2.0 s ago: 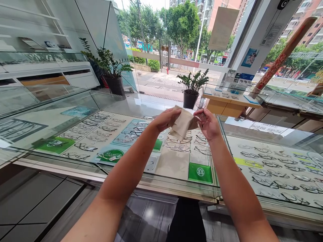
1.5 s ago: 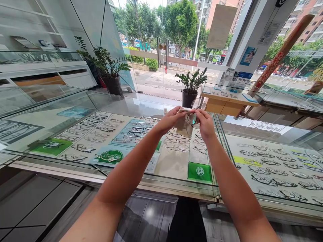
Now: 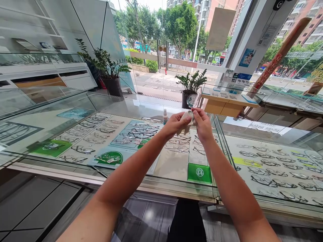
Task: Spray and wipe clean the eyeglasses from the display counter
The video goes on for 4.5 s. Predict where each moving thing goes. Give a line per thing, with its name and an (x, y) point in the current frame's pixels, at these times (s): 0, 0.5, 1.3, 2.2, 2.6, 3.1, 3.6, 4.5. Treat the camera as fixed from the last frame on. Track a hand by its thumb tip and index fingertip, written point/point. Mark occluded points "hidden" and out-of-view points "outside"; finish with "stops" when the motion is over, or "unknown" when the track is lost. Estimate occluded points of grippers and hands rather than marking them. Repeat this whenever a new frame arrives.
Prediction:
beige cleaning cloth: (186, 120) (183, 118) (189, 123) (187, 123) (190, 125) (189, 123) (190, 126) (192, 127)
left hand: (193, 117)/(192, 120) (190, 113)/(188, 116) (197, 125)/(193, 123) (191, 115)/(189, 121) (192, 115)/(189, 124) (197, 124)/(193, 124) (192, 116)/(189, 124) (194, 119)/(193, 124)
right hand: (194, 111)/(191, 114) (191, 115)/(189, 112) (195, 112)/(192, 116) (192, 113)/(185, 113) (196, 112)/(189, 114) stops

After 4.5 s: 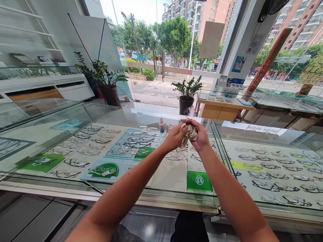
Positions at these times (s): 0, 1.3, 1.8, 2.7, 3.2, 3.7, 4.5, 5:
beige cleaning cloth: (189, 134) (181, 130) (186, 131) (181, 127) (181, 123) (181, 125) stops
thin-rimmed eyeglasses: (188, 120) (184, 118) (185, 118) (188, 120) (179, 125) stops
left hand: (190, 126)/(189, 131) (186, 123)/(185, 127) (192, 129)/(189, 127) (176, 114)/(181, 122) (177, 114)/(179, 124) (184, 122)/(182, 122) (179, 115)/(176, 125) (184, 121)/(181, 123)
right hand: (191, 120)/(187, 122) (186, 120)/(180, 122) (189, 121)/(184, 121) (191, 119)/(188, 125) (183, 125)/(182, 131) (184, 124)/(185, 132) (179, 127)/(180, 135) (180, 127)/(182, 136)

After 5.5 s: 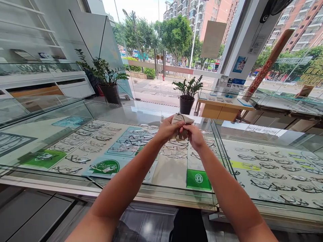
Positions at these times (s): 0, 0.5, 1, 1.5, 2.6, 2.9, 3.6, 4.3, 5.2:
beige cleaning cloth: (181, 124) (179, 128) (181, 125) (180, 128) (174, 122) (173, 121) (178, 126) (178, 126) (166, 119)
thin-rimmed eyeglasses: (182, 122) (181, 124) (182, 123) (181, 123) (190, 116) (185, 117) (186, 121) (186, 121) (182, 115)
left hand: (187, 123)/(182, 123) (180, 114)/(180, 126) (186, 124)/(181, 124) (180, 115)/(180, 124) (172, 108)/(177, 111) (184, 120)/(180, 113) (189, 127)/(186, 111) (188, 126)/(186, 112) (181, 118)/(168, 106)
right hand: (182, 125)/(181, 132) (182, 127)/(181, 134) (183, 125)/(182, 132) (183, 125)/(183, 133) (194, 117)/(192, 124) (194, 118)/(192, 126) (191, 119)/(189, 132) (192, 118)/(188, 132) (187, 123)/(197, 111)

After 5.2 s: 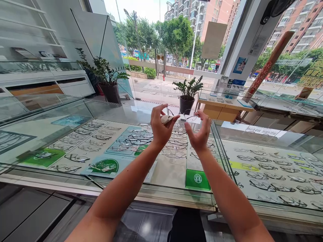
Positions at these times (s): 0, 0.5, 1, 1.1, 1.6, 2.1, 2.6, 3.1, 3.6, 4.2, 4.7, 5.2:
beige cleaning cloth: (166, 119) (166, 119) (168, 120) (168, 120) (169, 120) (167, 95) (165, 86) (160, 84) (164, 85) (165, 83) (167, 82) (171, 86)
thin-rimmed eyeglasses: (182, 115) (182, 115) (185, 116) (185, 116) (184, 116) (190, 87) (194, 79) (193, 78) (191, 77) (197, 73) stops
left hand: (181, 118)/(168, 106) (180, 116)/(170, 105) (181, 117)/(172, 109) (181, 117)/(172, 110) (181, 116)/(171, 109) (183, 93)/(173, 82) (187, 88)/(174, 74) (185, 86)/(175, 74) (189, 88)/(178, 71) (191, 85)/(176, 66) (186, 79)/(177, 61) (190, 84)/(179, 61)
right hand: (187, 123)/(197, 111) (190, 119)/(199, 111) (192, 117)/(199, 110) (192, 117)/(200, 110) (192, 118)/(199, 108) (198, 95)/(206, 85) (205, 90)/(213, 77) (205, 91)/(214, 80) (203, 91)/(207, 79) (208, 88)/(217, 71) (209, 84)/(215, 69) (209, 86)/(216, 66)

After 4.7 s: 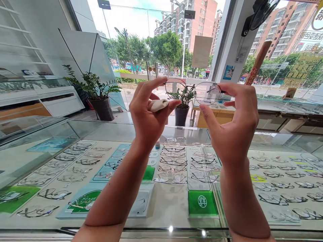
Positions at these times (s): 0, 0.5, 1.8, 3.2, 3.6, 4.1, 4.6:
beige cleaning cloth: (158, 105) (163, 110) (164, 109) (176, 116) (177, 118) (175, 119) (178, 119)
thin-rimmed eyeglasses: (192, 90) (193, 91) (192, 92) (197, 106) (196, 106) (196, 109) (192, 106)
left hand: (180, 100)/(168, 80) (185, 106)/(171, 81) (194, 112)/(178, 96) (192, 113)/(188, 95) (195, 117)/(190, 98) (197, 119)/(188, 97) (200, 110)/(194, 114)
right hand: (208, 104)/(213, 89) (207, 105)/(212, 84) (229, 97)/(216, 88) (205, 111)/(202, 111) (205, 113)/(201, 116) (204, 115)/(202, 115) (198, 111)/(190, 111)

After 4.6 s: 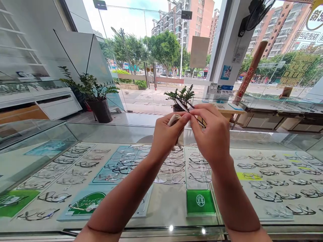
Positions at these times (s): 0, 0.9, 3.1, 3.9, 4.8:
beige cleaning cloth: (175, 123) hidden hidden (166, 148) (166, 148)
thin-rimmed eyeglasses: (188, 110) hidden (172, 139) (173, 138) (174, 141)
left hand: (195, 115)/(191, 118) (199, 142)/(199, 143) unknown
right hand: (193, 115)/(186, 115) (249, 102)/(245, 122) (179, 143)/(180, 146) (178, 145)/(178, 148) (185, 140)/(189, 134)

